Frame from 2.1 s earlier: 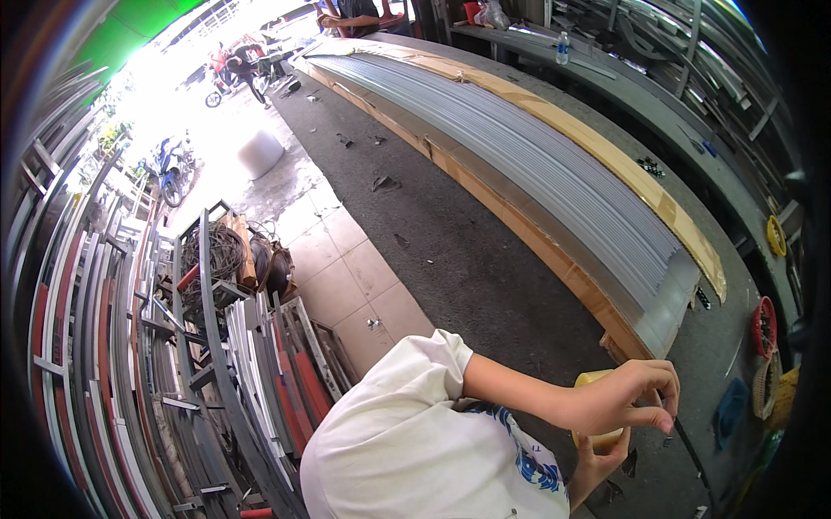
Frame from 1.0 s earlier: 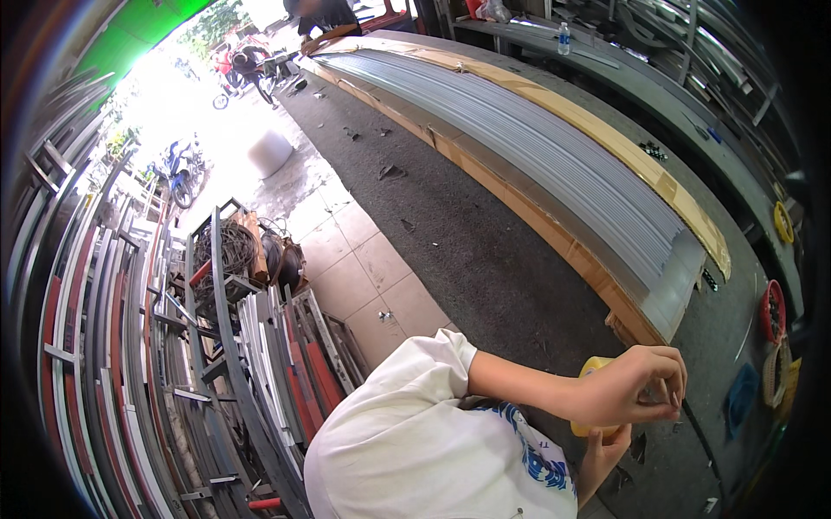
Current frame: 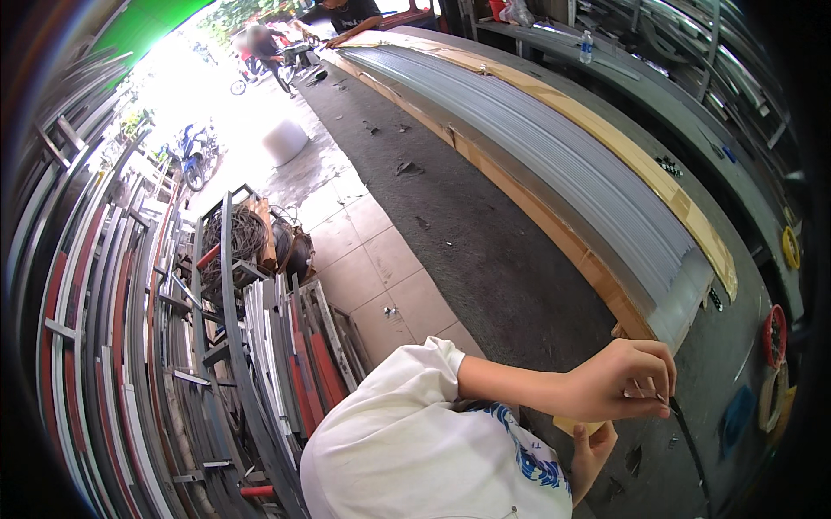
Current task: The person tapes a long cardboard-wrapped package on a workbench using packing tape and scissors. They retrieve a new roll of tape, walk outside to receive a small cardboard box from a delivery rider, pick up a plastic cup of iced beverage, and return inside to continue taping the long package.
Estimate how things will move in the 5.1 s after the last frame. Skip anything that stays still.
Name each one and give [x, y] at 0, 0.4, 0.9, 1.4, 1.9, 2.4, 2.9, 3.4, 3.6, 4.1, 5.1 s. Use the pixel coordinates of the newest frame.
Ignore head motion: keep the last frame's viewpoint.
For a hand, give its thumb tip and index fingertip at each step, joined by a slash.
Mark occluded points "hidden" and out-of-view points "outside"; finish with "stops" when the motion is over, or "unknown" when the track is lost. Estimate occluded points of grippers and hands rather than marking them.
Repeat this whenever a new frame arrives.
roll of yellowish packing tape: [576, 418] [567, 408] [557, 397] [434, 359] [292, 262] [266, 187] [228, 171] [215, 150] [215, 144] [202, 142] [205, 115]
left hand: [661, 415]/[653, 403] [638, 378]/[629, 371] [606, 375]/[601, 372] [434, 329]/[423, 324] [286, 242]/[268, 231] [264, 187]/[254, 185] [232, 167]/[224, 166] [214, 152]/[206, 153] [208, 149]/[201, 152] [196, 142]/[190, 143] [203, 112]/[201, 110]
right hand: [577, 424]/[584, 409] [560, 411]/[559, 399] [545, 414]/[544, 399] [441, 385]/[449, 374] [317, 277]/[326, 268] [310, 180]/[320, 178] [240, 169]/[245, 172] [301, 180]/[300, 182] [300, 172]/[303, 173] [277, 140]/[279, 142] [238, 112]/[240, 114]

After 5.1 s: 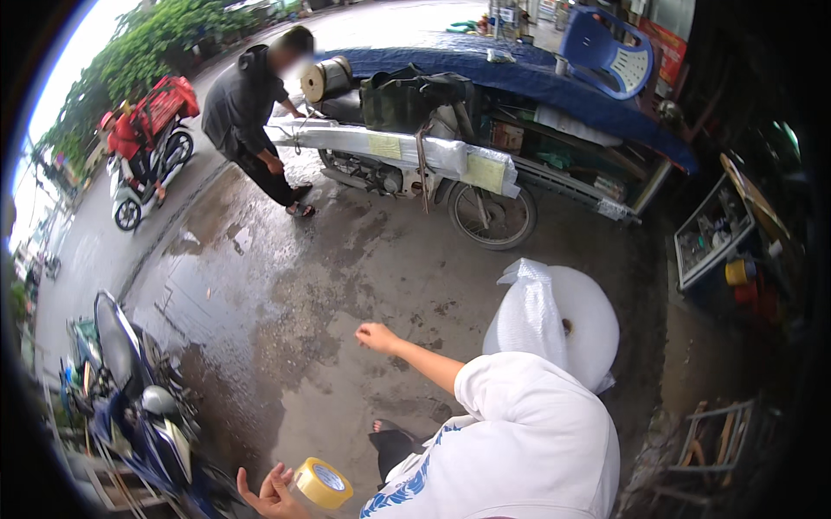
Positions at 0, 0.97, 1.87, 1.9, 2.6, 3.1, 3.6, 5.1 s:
roll of yellowish packing tape: [323, 484] [144, 221] [154, 141] [154, 142] [147, 141] [146, 133] [169, 126] hidden
small cardboard box with yellow tape and label: hidden hidden [128, 128] [128, 128] [132, 133] [132, 135] [142, 144] [139, 238]
left hand: [272, 472]/[237, 464] [140, 216]/[134, 217] [149, 144]/[145, 147] [149, 144]/[145, 147] [145, 143]/[141, 146] [146, 133]/[144, 136] [170, 125]/[171, 125] [167, 186]/[176, 183]
right hand: [363, 337]/[364, 340] [211, 200]/[214, 202] [158, 127]/[159, 133] [155, 127]/[156, 133] [134, 134]/[132, 139] [133, 136]/[132, 143] [142, 141]/[140, 148] [130, 231]/[136, 242]

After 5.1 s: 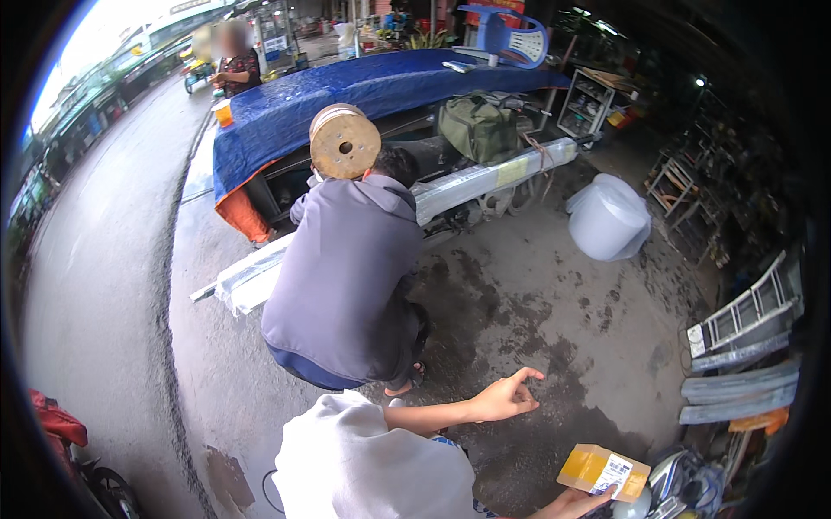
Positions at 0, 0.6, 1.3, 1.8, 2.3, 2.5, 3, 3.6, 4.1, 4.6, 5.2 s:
roll of yellowish packing tape: hidden [550, 389] outside [206, 499] hidden hidden hidden hidden hidden hidden [152, 219]
small cardboard box with yellow tape and label: [604, 472] [620, 339] outside [171, 483] [100, 352] [90, 317] [104, 247] [137, 184] [152, 167] [152, 167] [123, 198]
plastic cup of iced tea with straw: [223, 113] [223, 113] [223, 113] [223, 113] [223, 113] [223, 113] [223, 113] [223, 113] [246, 120] [234, 117] [138, 302]
left hand: [535, 405]/[540, 377] [561, 360]/[544, 344] [353, 512]/[349, 492] [208, 475]/[213, 468] [122, 373]/[131, 371] [110, 337]/[119, 338] [114, 267]/[122, 271] [145, 203]/[149, 208] [161, 183]/[164, 188] [159, 186]/[162, 191] [143, 196]/[157, 198]
right hand: [612, 487]/[612, 475] [628, 340]/[619, 330] [369, 485]/[344, 459] [204, 468]/[201, 450] [70, 323]/[60, 323] [48, 297]/[42, 301] [83, 250]/[78, 253] [206, 119]/[226, 111] [229, 116]/[250, 107] [219, 121]/[235, 107] [133, 300]/[134, 308]

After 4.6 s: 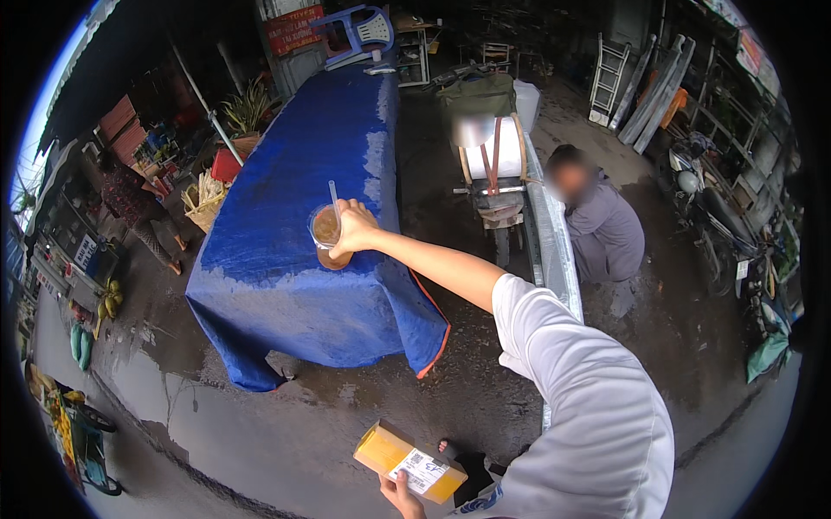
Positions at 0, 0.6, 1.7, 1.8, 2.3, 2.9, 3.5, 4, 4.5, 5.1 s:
roll of yellowish packing tape: hidden [609, 379] hidden hidden hidden [644, 88] [607, 39] [588, 33] [595, 35] hidden
small cardboard box with yellow tape and label: [409, 463] [596, 390] [724, 232] [715, 221] [671, 160] [634, 76] [600, 18] [581, 14] [587, 20] [598, 32]
plastic cup of iced tea with straw: [331, 236] [690, 366] [735, 333] [736, 313] [710, 195] [666, 143] [626, 101] [617, 99] stops
left hand: [405, 468]/[406, 465] [602, 395]/[571, 380] [723, 222]/[719, 230] [713, 212]/[711, 220] [670, 155]/[667, 160] [632, 70]/[631, 73] [600, 12]/[599, 12] [582, 7]/[580, 7] [587, 12]/[585, 12] [599, 28]/[594, 30]
right hand: [335, 255]/[342, 206] [684, 390]/[707, 347] [732, 334]/[748, 334] [732, 314]/[747, 312] [711, 202]/[718, 192] [665, 146]/[670, 138] [627, 104]/[630, 96] [616, 100]/[620, 94] stops

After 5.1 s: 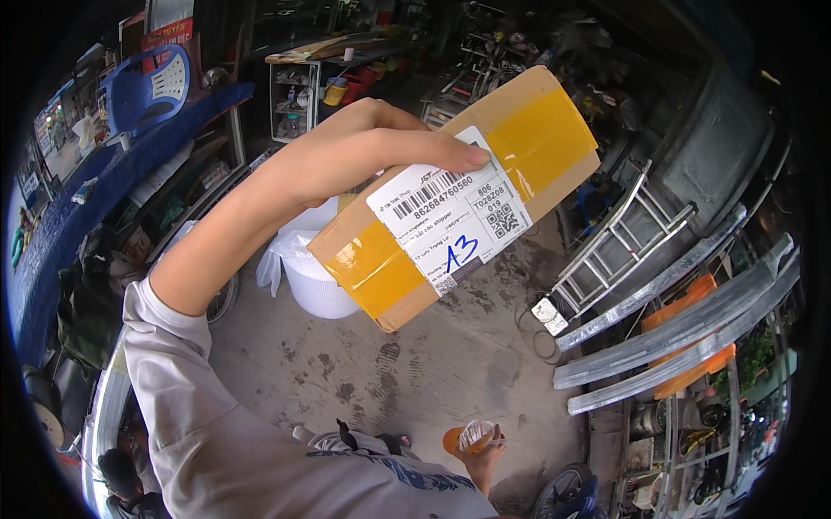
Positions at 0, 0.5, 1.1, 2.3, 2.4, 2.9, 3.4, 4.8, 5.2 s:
roll of yellowish packing tape: hidden hidden hidden [319, 254] [321, 254] hidden hidden [405, 135] [380, 137]
small cardboard box with yellow tape and label: [454, 201] [460, 224] [440, 212] [323, 155] [326, 159] [353, 171] [384, 184] [429, 72] [422, 87]
plastic cup of iced tea with straw: [469, 439] [473, 440] [472, 446] [456, 429] [456, 429] [456, 431] [457, 428] [466, 359] [451, 364]
left hand: [472, 163]/[444, 172] [483, 189]/[454, 192] [453, 170]/[434, 184] [297, 84]/[337, 97] [300, 87]/[340, 100] [343, 105]/[377, 126] [376, 138]/[393, 165] [421, 63]/[420, 73] [410, 74]/[412, 83]
right hand: [455, 451]/[498, 428] [462, 452]/[504, 429] [459, 457]/[502, 435] [444, 441]/[485, 416] [444, 440]/[485, 416] [443, 442]/[484, 418] [444, 435]/[482, 418] [451, 362]/[489, 347] [430, 367]/[472, 352]

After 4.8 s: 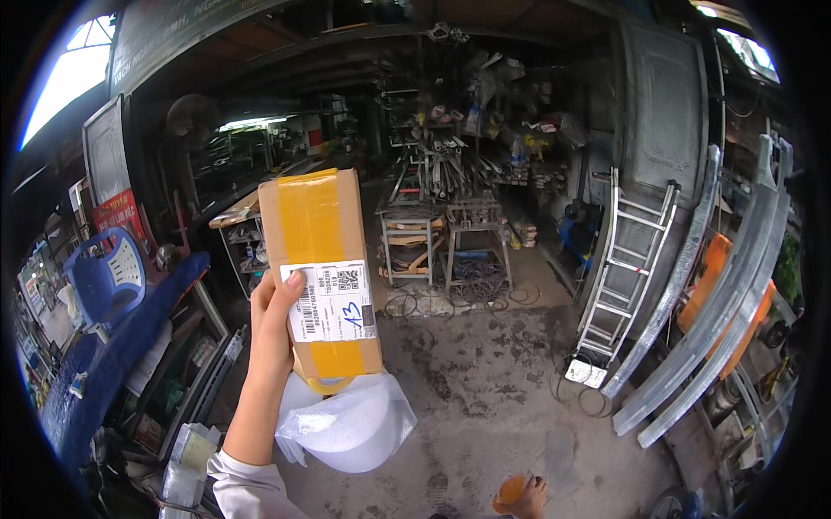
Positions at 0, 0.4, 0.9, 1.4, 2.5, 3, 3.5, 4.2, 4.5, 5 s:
roll of yellowish packing tape: [326, 383] [298, 396] hidden hidden [322, 435] [353, 424] [332, 424] [317, 448] [325, 427] [327, 432]
small cardboard box with yellow tape and label: [321, 275] [322, 299] [325, 304] [331, 305] [331, 329] [291, 320] [226, 350] [223, 364] [228, 363] [249, 386]
plastic cup of iced tea with straw: [513, 492] [499, 503] [488, 513] [492, 515] stops
left hand: [300, 275]/[314, 274] [294, 296]/[311, 290] [295, 301]/[318, 289] [300, 304]/[324, 291] [299, 332]/[320, 307] [230, 311]/[278, 297] [250, 356]/[260, 354] [247, 371]/[255, 365] [256, 364]/[265, 367] [261, 370]/[268, 379]
right hand: [498, 501]/[534, 470] [478, 514]/[517, 483] outside/[511, 496] outside/[515, 499] outside/[519, 508] outside/[517, 508] outside/[520, 507] stops

